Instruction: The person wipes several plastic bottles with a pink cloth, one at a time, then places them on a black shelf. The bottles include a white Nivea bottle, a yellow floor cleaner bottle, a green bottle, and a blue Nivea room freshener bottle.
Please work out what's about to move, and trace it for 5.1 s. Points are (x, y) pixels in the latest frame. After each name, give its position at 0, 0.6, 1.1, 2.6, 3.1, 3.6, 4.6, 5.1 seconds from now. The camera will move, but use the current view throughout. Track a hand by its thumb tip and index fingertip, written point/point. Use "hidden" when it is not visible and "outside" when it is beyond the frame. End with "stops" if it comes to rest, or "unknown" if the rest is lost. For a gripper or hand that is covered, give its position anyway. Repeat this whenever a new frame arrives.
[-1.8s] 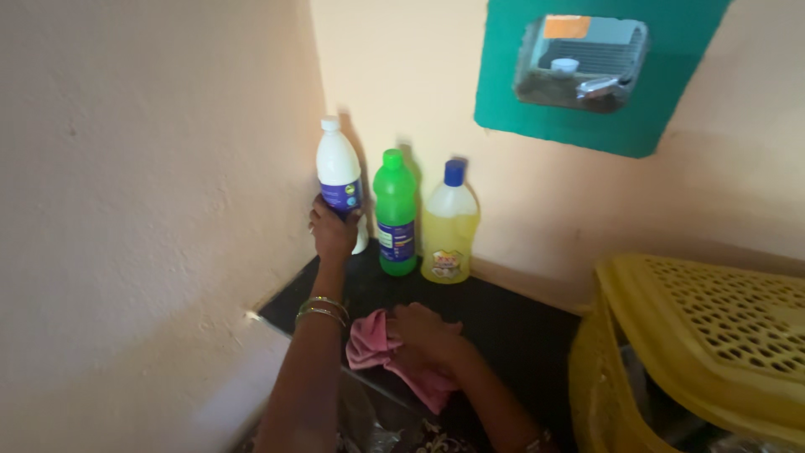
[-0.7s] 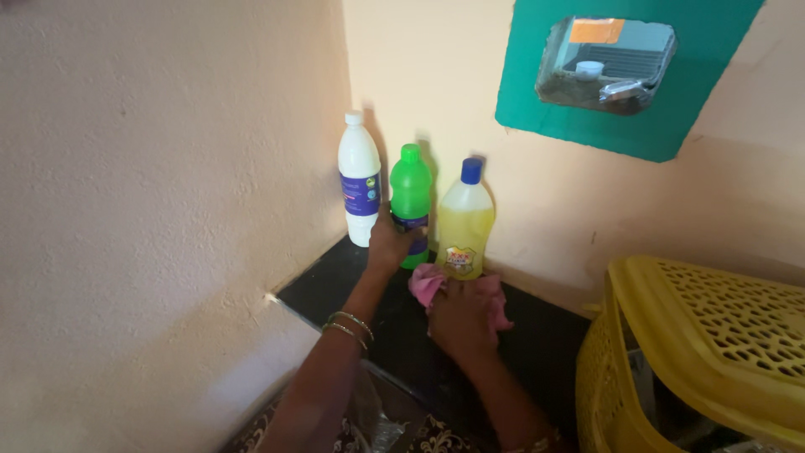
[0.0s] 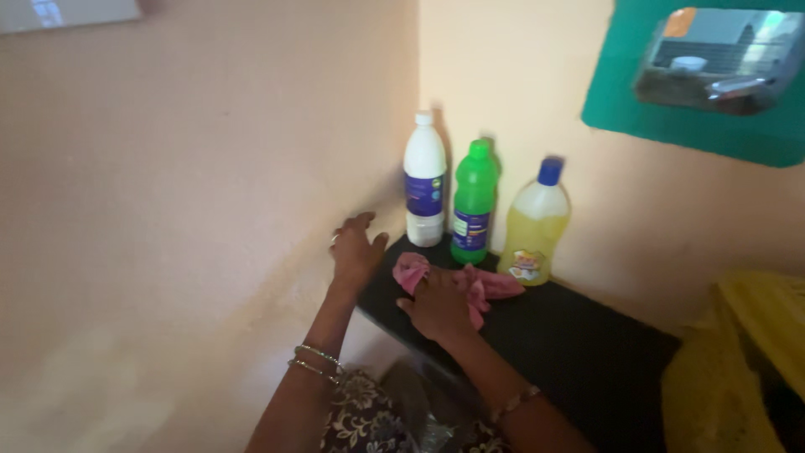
pink cloth: (458, 286) (448, 293) (579, 377) outside outside outside outside (545, 338)
dark blue bottle with red cap: hidden hidden hidden outside outside outside (522, 270) (511, 274)
yellow perforated basket lid: (770, 333) (770, 333) (770, 333) outside outside outside outside outside
left hand: (382, 240)/(369, 219) (415, 252)/(397, 232) (657, 326)/(654, 319) outside outside outside (527, 208)/(525, 178) (519, 235)/(512, 204)
right hand: (401, 303)/(419, 277) (429, 321)/(426, 313) (526, 414)/(516, 390) outside outside outside outside (567, 375)/(566, 347)

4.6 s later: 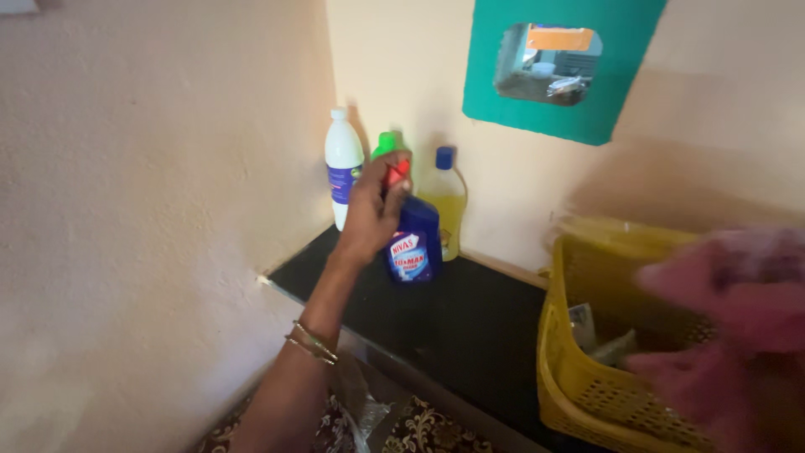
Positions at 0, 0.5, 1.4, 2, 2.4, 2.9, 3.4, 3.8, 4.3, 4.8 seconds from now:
pink cloth: (723, 327) (421, 284) (398, 234) (424, 229) (406, 249) (393, 262) (414, 248) (428, 272) stops
dark blue bottle with red cap: (410, 235) (410, 244) (403, 235) (395, 244) (390, 240) (380, 236) (375, 241) (386, 246) stops
yellow perforated basket lid: (692, 263) (611, 292) stops
left hand: (408, 181)/(406, 157) (412, 209)/(406, 184) (402, 283)/(393, 247) (397, 286)/(386, 245) (393, 277)/(381, 244) (385, 276)/(376, 246) (383, 273)/(376, 246) (382, 277)/(373, 245) stops
right hand: (616, 345)/(619, 303) (438, 311)/(436, 289) (406, 252)/(405, 233) (423, 241)/(425, 231) (412, 259)/(418, 254) (403, 274)/(406, 268) (411, 253)/(413, 240) (422, 247)/(423, 242) stops

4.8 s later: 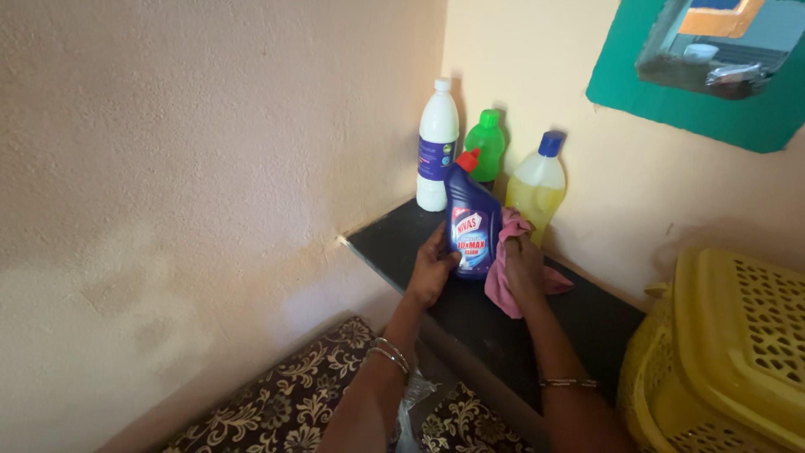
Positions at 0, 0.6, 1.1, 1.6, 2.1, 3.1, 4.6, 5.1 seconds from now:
pink cloth: (509, 262) (509, 260) (510, 260) (508, 259) (479, 243) (476, 232) (488, 236) (486, 240)
dark blue bottle with red cap: (472, 225) (472, 223) (474, 223) (469, 223) (447, 228) (442, 233) (454, 229) (448, 227)
left hand: (460, 257)/(453, 219) (459, 258)/(452, 218) (459, 259)/(453, 219) (454, 257)/(449, 215) (439, 235)/(448, 231) (432, 230)/(439, 219) (442, 231)/(447, 216) (436, 236)/(437, 213)
right hand: (507, 235)/(506, 232) (505, 236)/(504, 233) (503, 236)/(502, 234) (501, 236)/(500, 234) (467, 249)/(470, 236) (468, 238)/(468, 234) (493, 239)/(492, 218) (490, 241)/(490, 222)

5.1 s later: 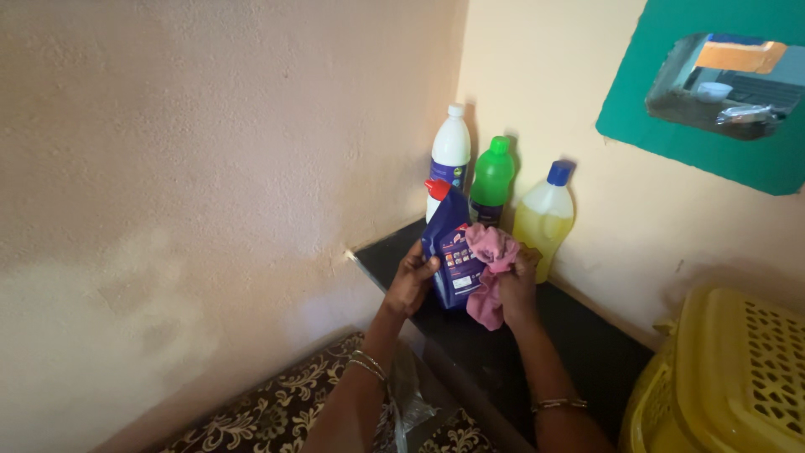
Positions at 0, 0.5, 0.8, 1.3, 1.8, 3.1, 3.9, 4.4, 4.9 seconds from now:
pink cloth: (491, 264) (501, 264) (491, 269) (501, 257) (495, 272) (508, 252) (484, 226) (507, 238) (492, 242)
dark blue bottle with red cap: (452, 249) (458, 251) (458, 251) (469, 245) (490, 241) (477, 263) (469, 271) (472, 261) (466, 259)
left hand: (439, 258)/(442, 235) (441, 264)/(447, 237) (443, 264)/(450, 238) (460, 264)/(456, 233) (471, 288)/(478, 243) (485, 304)/(474, 252) (481, 301)/(470, 255) stops
right hand: (495, 265)/(496, 247) (526, 254)/(508, 240) (493, 254)/(495, 239) (504, 255)/(511, 242) (486, 270)/(509, 242) (510, 229)/(510, 221) (470, 214)/(485, 181) (504, 227)/(504, 207) (486, 232)/(483, 226)

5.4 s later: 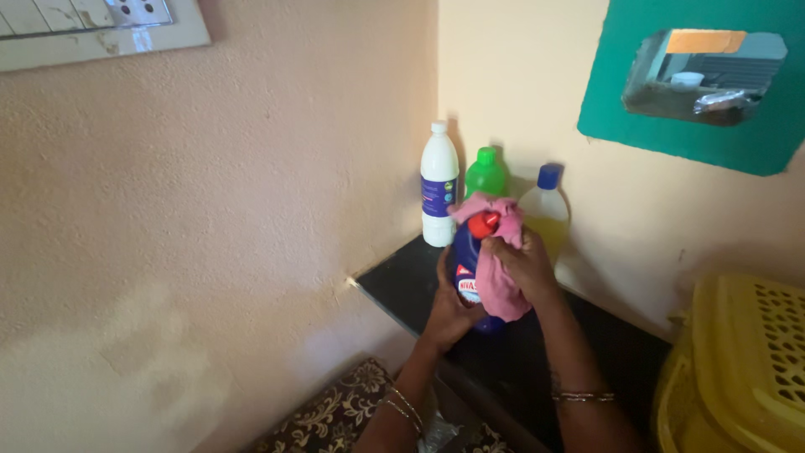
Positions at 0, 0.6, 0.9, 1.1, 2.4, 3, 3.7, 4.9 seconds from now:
pink cloth: (499, 252) (531, 242) (524, 248) (525, 247) (530, 251) (525, 250) (462, 256) (492, 278)
dark blue bottle with red cap: (470, 274) (493, 301) (489, 308) (485, 307) (476, 305) (477, 309) (450, 290) (454, 276)
left hand: (496, 308)/(448, 248) (495, 312)/(485, 268) (486, 299)/(489, 273) (478, 294)/(488, 278) (465, 285)/(485, 298) (470, 288)/(490, 292) (424, 263)/(448, 263) (443, 272)/(437, 254)
right hand: (489, 240)/(491, 234) (535, 225)/(524, 218) (511, 247)/(513, 234) (517, 246)/(514, 241) (532, 233)/(530, 227) (520, 231)/(514, 226) (476, 250)/(472, 264) (510, 261)/(501, 257)

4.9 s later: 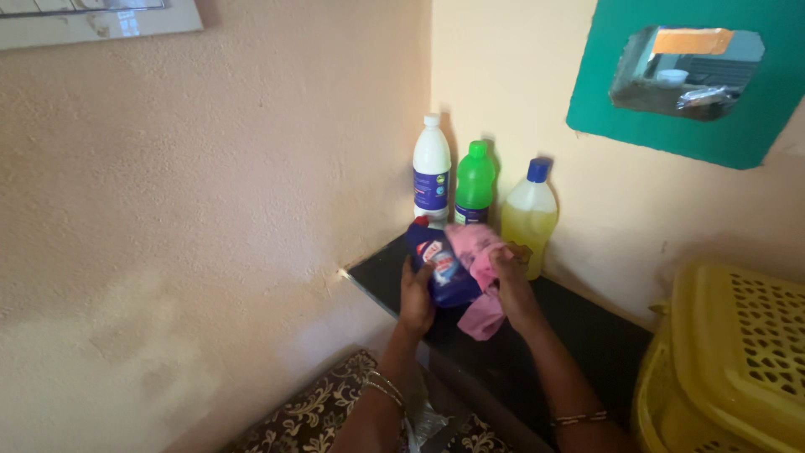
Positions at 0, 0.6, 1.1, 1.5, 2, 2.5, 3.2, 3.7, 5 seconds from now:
pink cloth: (478, 267) (442, 268) (457, 266) (429, 278) (454, 297) (450, 307) (460, 268) (432, 285) (461, 301)
dark blue bottle with red cap: (441, 266) (419, 254) (425, 262) (437, 252) (429, 258) (428, 259) (433, 271) (438, 241) (421, 266)
left hand: (431, 261)/(425, 245) (415, 259)/(424, 249) (415, 257)/(429, 252) (417, 259)/(433, 251) (409, 260)/(425, 256) (411, 260)/(427, 256) (419, 259)/(441, 266) (410, 255)/(442, 256) (381, 265)/(411, 249)
right hand: (496, 251)/(487, 247) (436, 305)/(422, 296) (460, 273)/(463, 260) (439, 297)/(440, 285) (465, 281)/(463, 275) (461, 285)/(456, 276) (459, 276)/(457, 265) (427, 303)/(427, 279) (463, 286)/(460, 282)

